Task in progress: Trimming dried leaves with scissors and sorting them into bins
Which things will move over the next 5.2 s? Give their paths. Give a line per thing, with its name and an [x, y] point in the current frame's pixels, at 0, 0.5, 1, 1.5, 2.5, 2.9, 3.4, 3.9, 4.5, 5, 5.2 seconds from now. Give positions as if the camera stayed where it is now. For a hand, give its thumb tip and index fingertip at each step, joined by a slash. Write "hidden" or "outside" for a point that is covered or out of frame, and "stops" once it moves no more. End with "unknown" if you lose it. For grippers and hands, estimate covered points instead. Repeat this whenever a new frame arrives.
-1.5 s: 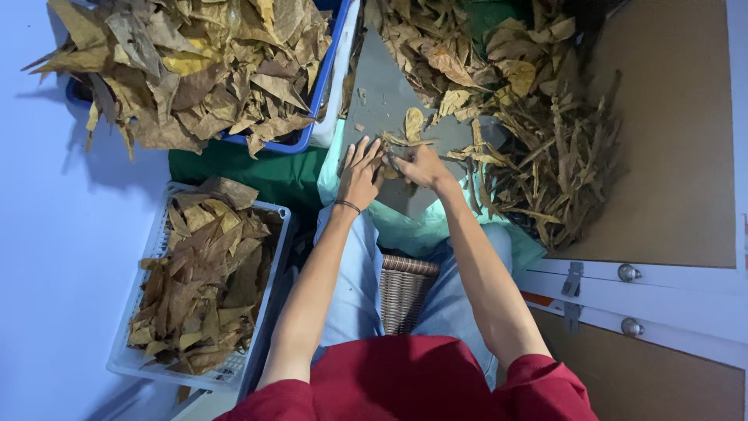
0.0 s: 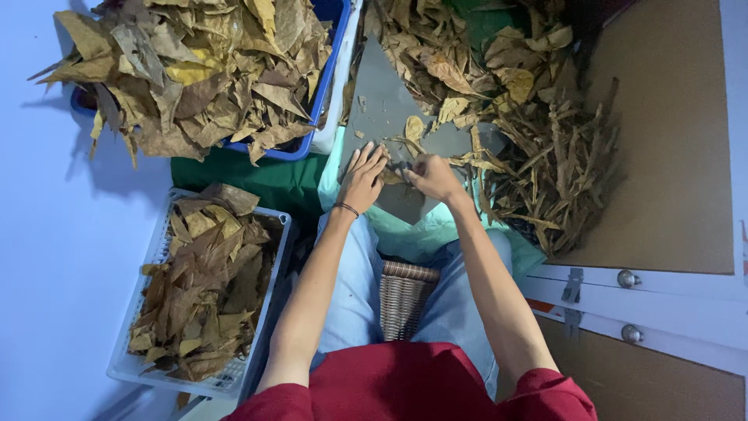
black-handled scissors: [406, 167] [454, 140] [448, 147] stops
oval yellow leaf piece: [414, 129] [414, 129] [414, 129] [414, 129] [414, 129] [414, 129] [414, 129] [414, 129] [414, 129] [391, 130] [387, 141]
thin leaf stem strip: [458, 160] [467, 150] [476, 141] [476, 141] [561, 147] hidden hidden hidden hidden hidden hidden
right hand: [406, 176]/[413, 177] [453, 155]/[470, 154] [449, 162]/[460, 161] [444, 162]/[453, 163] [569, 156]/[571, 154] [470, 157]/[472, 152] [477, 159]/[476, 160] [582, 143]/[581, 154] [411, 151]/[421, 145] [396, 152]/[399, 151] [392, 156]/[394, 156]

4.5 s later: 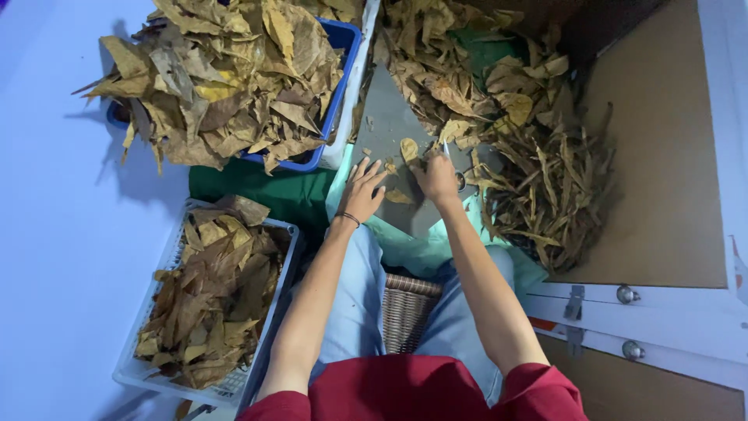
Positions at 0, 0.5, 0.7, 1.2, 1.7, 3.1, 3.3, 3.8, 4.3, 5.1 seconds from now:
oval yellow leaf piece: [409, 150] [396, 146] [391, 155] [390, 152] [402, 172] [343, 26] outside hidden hidden hidden
small tan leaf piece: [399, 196] [399, 196] [399, 196] [399, 196] [399, 196] [339, 47] outside hidden hidden hidden
left hand: [385, 187]/[387, 172] [385, 186]/[386, 171] [386, 183]/[386, 167] [385, 184]/[383, 172] [378, 186]/[381, 173] [340, 51]/[340, 63] outside outside [426, 38]/[432, 23] [455, 79]/[456, 81]
right hand: [416, 168]/[425, 163] [401, 169]/[404, 168] [398, 172]/[400, 172] [393, 174]/[399, 170] [408, 191]/[415, 187] [345, 66]/[340, 71] outside outside [473, 110]/[475, 102] [480, 103]/[480, 105]

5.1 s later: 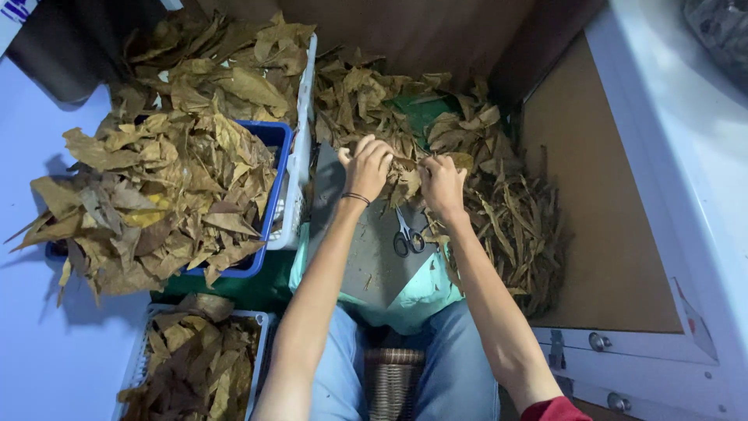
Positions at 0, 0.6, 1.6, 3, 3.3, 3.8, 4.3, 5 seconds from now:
black-handled scissors: [406, 233] [406, 233] [395, 261] [386, 281] [386, 285] [388, 291] [391, 281] [390, 283]
broad tan dried leaf: [403, 171] [354, 255] [336, 261] [336, 266] [335, 267] [335, 266] [337, 264] [339, 246]
left hand: [390, 154]/[392, 155] [337, 244]/[336, 235] [385, 270]/[380, 246] [382, 276]/[381, 251] [383, 275]/[381, 251] [383, 277]/[381, 252] [381, 274]/[380, 254] [358, 267]/[368, 266]
right hand: [420, 170]/[421, 171] [380, 249]/[379, 242] [407, 263]/[406, 266] [383, 276]/[399, 278] [386, 276]/[401, 277] [390, 277]/[404, 277] [395, 271]/[408, 269] [423, 231]/[422, 227]

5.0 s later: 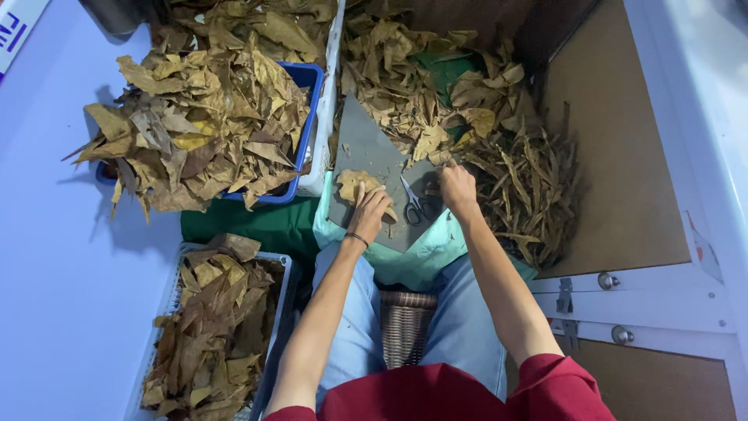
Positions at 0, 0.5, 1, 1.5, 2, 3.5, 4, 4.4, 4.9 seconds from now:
black-handled scissors: [413, 202] [413, 202] [413, 202] [413, 202] [413, 202] [413, 202] [413, 202] [413, 202] [430, 205]
broad tan dried leaf: [361, 188] [371, 190] [374, 189] [374, 189] [375, 188] [377, 190] stops
left hand: [378, 211]/[388, 208] [386, 222]/[389, 198] [385, 212]/[386, 204] [387, 213]/[387, 202] [385, 214]/[387, 200] [395, 213]/[389, 194] [388, 210]/[388, 193] [382, 211]/[392, 203] [396, 214]/[394, 206]
right hand: [441, 181]/[440, 179] [443, 177]/[442, 177] [551, 130]/[550, 127] [397, 211]/[398, 211] [393, 209]/[397, 215] [394, 218]/[396, 218] [402, 210]/[403, 212] [403, 212]/[410, 207] [431, 215]/[441, 210]

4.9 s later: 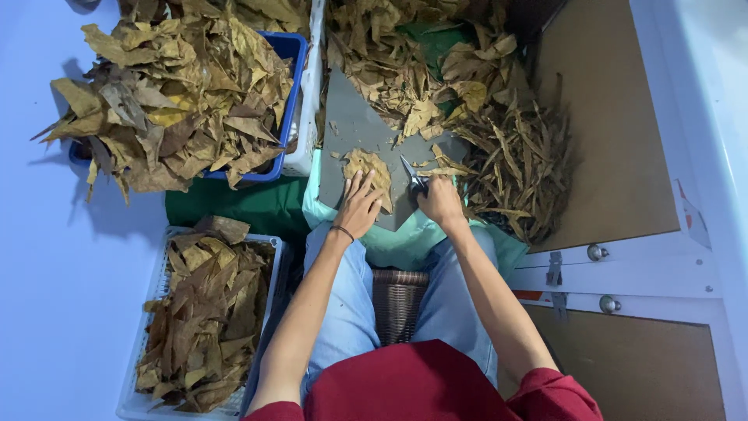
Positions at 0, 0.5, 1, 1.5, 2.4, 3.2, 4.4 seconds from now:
black-handled scissors: [415, 180] [407, 221] [403, 233] [397, 236] [397, 236] [388, 230] [383, 222]
left hand: [384, 194]/[383, 186] [388, 193]/[383, 180] [386, 195]/[380, 179] [387, 199]/[382, 196] [386, 199]/[392, 195] [383, 197]/[389, 184] [377, 198]/[375, 173]
right hand: [419, 195]/[430, 189] [409, 220]/[408, 224] [407, 244]/[414, 252] [402, 246]/[412, 251] [402, 247]/[413, 255] [393, 241]/[408, 242] [390, 231]/[404, 233]

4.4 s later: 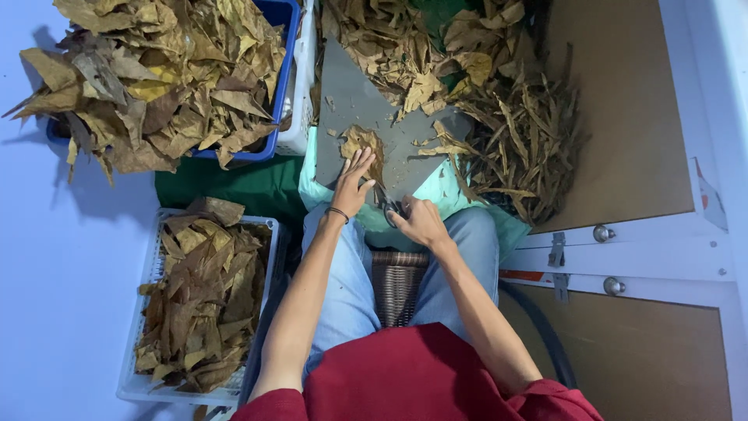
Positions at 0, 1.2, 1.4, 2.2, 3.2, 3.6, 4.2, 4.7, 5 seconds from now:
black-handled scissors: [389, 206] [382, 184] [382, 183] [379, 176] [375, 162] [375, 156] [374, 147] stops
left hand: [378, 178]/[375, 151] [373, 177]/[363, 137] [374, 177]/[363, 138] [380, 182]/[367, 154] stops
right hand: [392, 213]/[406, 214] [378, 191]/[395, 194] [378, 190]/[395, 193] [382, 181]/[394, 186] [377, 166]/[391, 169] [378, 162]/[390, 163] [373, 157]/[387, 154] stops

